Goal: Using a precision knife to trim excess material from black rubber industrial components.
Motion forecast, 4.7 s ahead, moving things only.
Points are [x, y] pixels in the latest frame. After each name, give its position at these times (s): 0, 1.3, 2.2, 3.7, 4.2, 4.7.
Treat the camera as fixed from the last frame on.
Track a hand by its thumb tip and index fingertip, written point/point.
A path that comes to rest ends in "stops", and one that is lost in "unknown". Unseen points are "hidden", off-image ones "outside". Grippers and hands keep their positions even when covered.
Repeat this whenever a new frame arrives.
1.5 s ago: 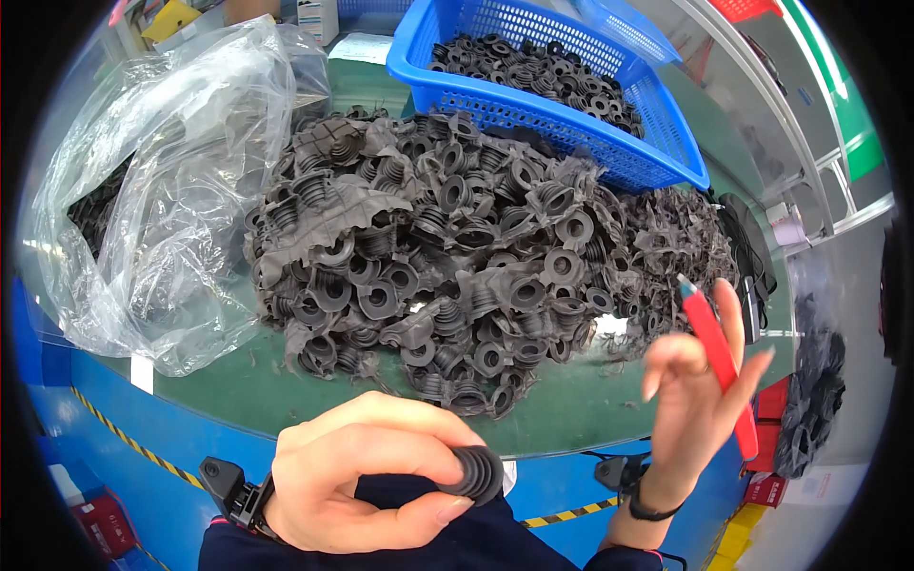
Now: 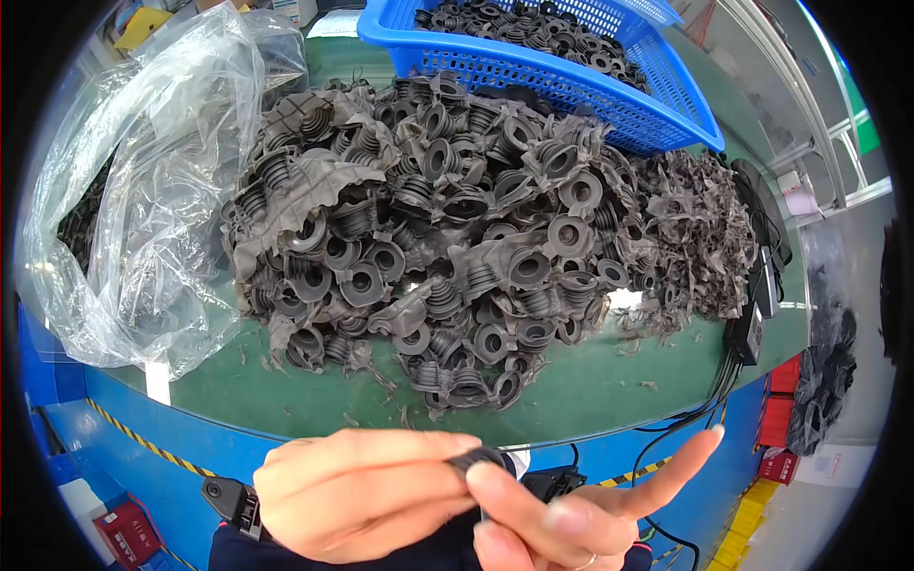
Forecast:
red precision knife: hidden [730, 307] [700, 300] stops
black ribbed rubber boot: [481, 463] [480, 556] [506, 501] hidden hidden hidden
strip of molded rubber boots: hidden hidden hidden hidden [502, 398] [807, 241]
left hand: [457, 488]/[461, 483] outside/[427, 556] [485, 537]/[476, 507] [447, 395]/[467, 352] [469, 428]/[480, 368] [496, 398]/[514, 361]
right hand: [518, 527]/[518, 522] [731, 283]/[740, 244] [530, 520]/[590, 414] [701, 361]/[710, 199] [537, 393]/[543, 337] unknown

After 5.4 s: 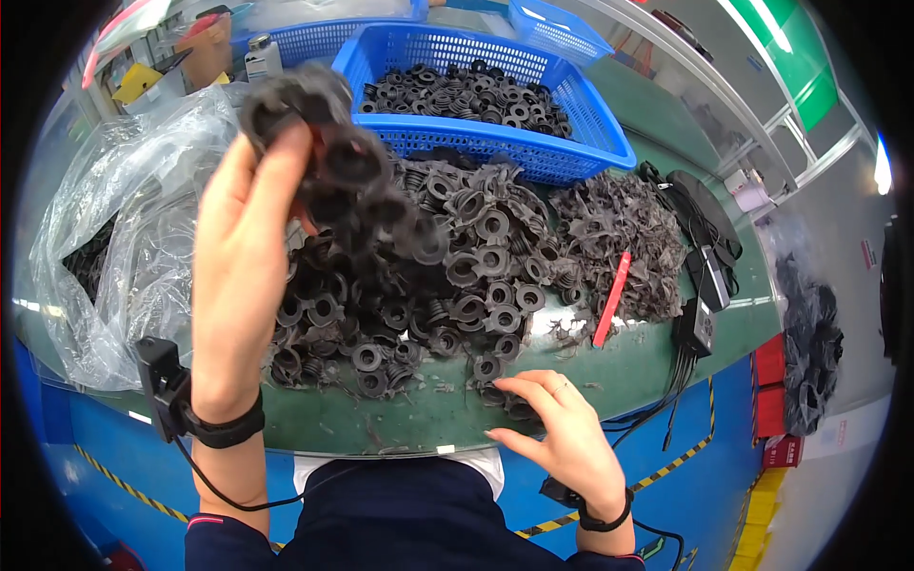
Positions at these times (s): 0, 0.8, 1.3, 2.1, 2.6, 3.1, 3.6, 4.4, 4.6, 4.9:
strip of molded rubber boots: [346, 171] [406, 371] [433, 386] [415, 408] [422, 413] [379, 421] [398, 377] [384, 371] stops
left hand: [283, 137]/[313, 118] [400, 400]/[397, 348] [348, 406]/[349, 368] [385, 424]/[377, 387] [389, 421]/[384, 401] [319, 426]/[337, 438] [375, 471]/[381, 470] [369, 429]/[388, 424] [375, 430]/[390, 418] [355, 401]/[358, 396]
right hand: [507, 420]/[514, 382] [532, 363]/[543, 288] [509, 393]/[514, 358] [408, 432]/[413, 380] [403, 433]/[411, 383] [398, 426]/[379, 371] [409, 441]/[405, 372] [428, 440]/[447, 381] [440, 422]/[430, 407] [422, 425]/[425, 418]

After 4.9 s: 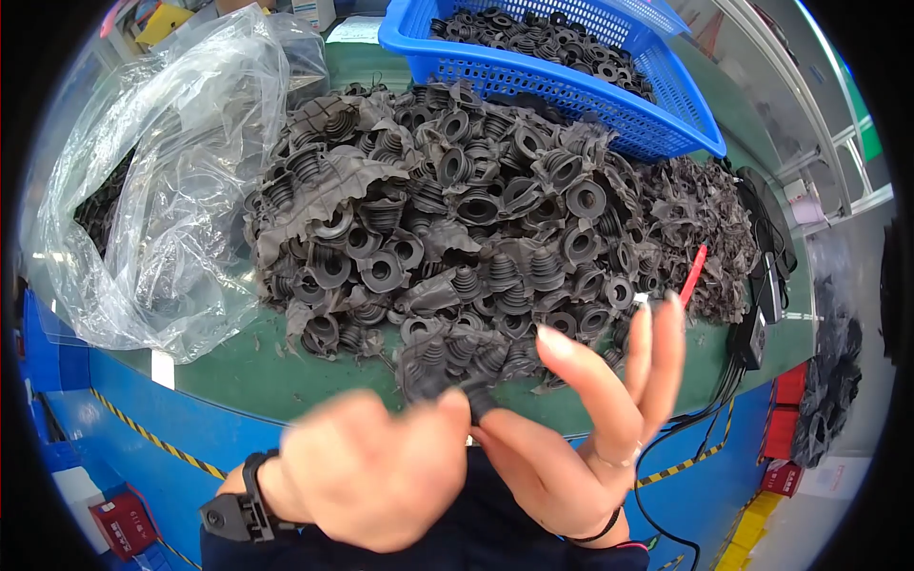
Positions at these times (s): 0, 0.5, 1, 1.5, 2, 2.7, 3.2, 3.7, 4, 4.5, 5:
strip of molded rubber boots: [457, 358] [466, 370] [496, 355] [447, 388] [448, 339] [448, 346] [453, 346] [442, 353] [447, 329] [445, 330] [434, 340]
black ribbed rubber boot: [478, 404] [536, 407] [523, 411] [515, 432] [505, 454] [508, 458] [518, 460] [493, 461] [529, 465] stops
left hand: [413, 385]/[421, 382] [460, 441]/[472, 411] [485, 437]/[484, 413] [460, 454]/[483, 433] [436, 376]/[435, 351] [470, 435]/[457, 430] [450, 387]/[435, 354] [423, 382]/[416, 390] [465, 414]/[456, 375] [451, 404]/[432, 384] [414, 332]/[394, 337]
right hand: [492, 420]/[503, 417] [544, 416]/[554, 414] [518, 433]/[549, 415] [515, 446]/[542, 446] [502, 463]/[540, 458] [503, 466]/[536, 457] [485, 446]/[526, 458] [494, 503]/[528, 467] [510, 481]/[544, 459] [511, 482]/[544, 463] [505, 475]/[535, 460]

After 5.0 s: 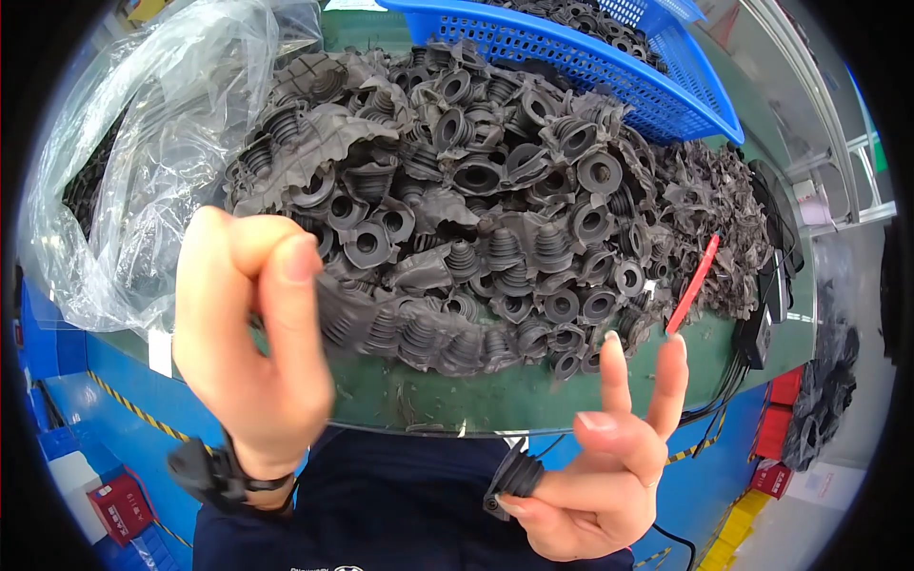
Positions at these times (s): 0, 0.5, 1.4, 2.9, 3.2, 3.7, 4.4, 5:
strip of molded rubber boots: [407, 331] [402, 336] [426, 319] [431, 345] [445, 353] [412, 357] [423, 336] [441, 350]
black ribbed rubber boot: [516, 478] [482, 459] [523, 468] [516, 462] [523, 463] [497, 465] [535, 449] [526, 446]
left hand: [383, 321]/[359, 327] [485, 498]/[432, 446] [428, 388]/[424, 352] [502, 466]/[467, 418] [392, 334]/[385, 326] [418, 381]/[418, 378] [426, 390]/[395, 375] [390, 329]/[386, 340]
right hand: [493, 483]/[527, 471] [461, 487]/[507, 469] [492, 473]/[519, 466] [506, 458]/[526, 456] [488, 479]/[522, 457] [492, 482]/[529, 467] [506, 479]/[546, 450] [504, 466]/[540, 459]

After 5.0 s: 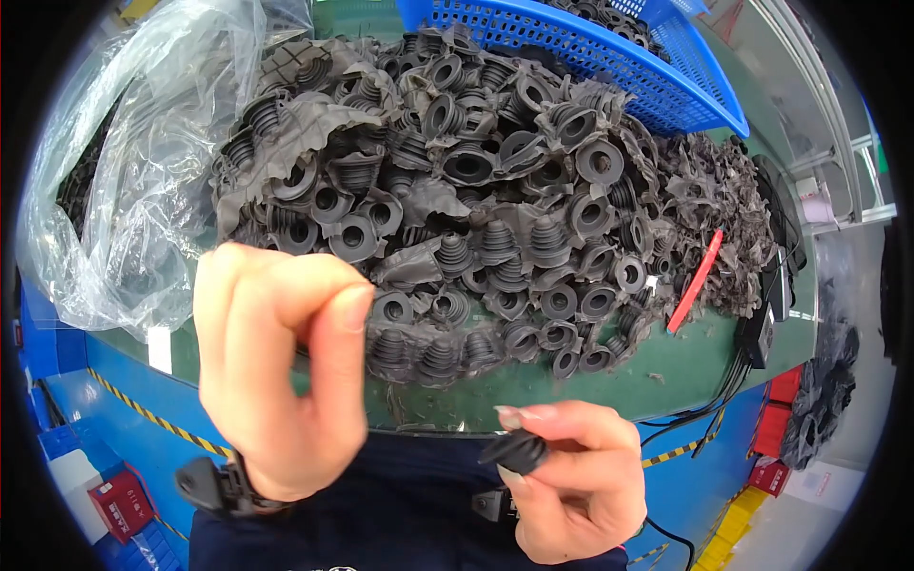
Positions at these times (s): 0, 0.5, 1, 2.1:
strip of molded rubber boots: [426, 353] [416, 359] [403, 362] [438, 374]
black ribbed rubber boot: [516, 451] [516, 468] [526, 462] [543, 456]
left hand: [372, 330]/[367, 342] [485, 468]/[465, 442] [497, 508]/[457, 426] [406, 314]/[395, 297]
right hand: [493, 471]/[530, 466] [479, 472]/[517, 478] [499, 482]/[544, 461] [515, 480]/[551, 463]

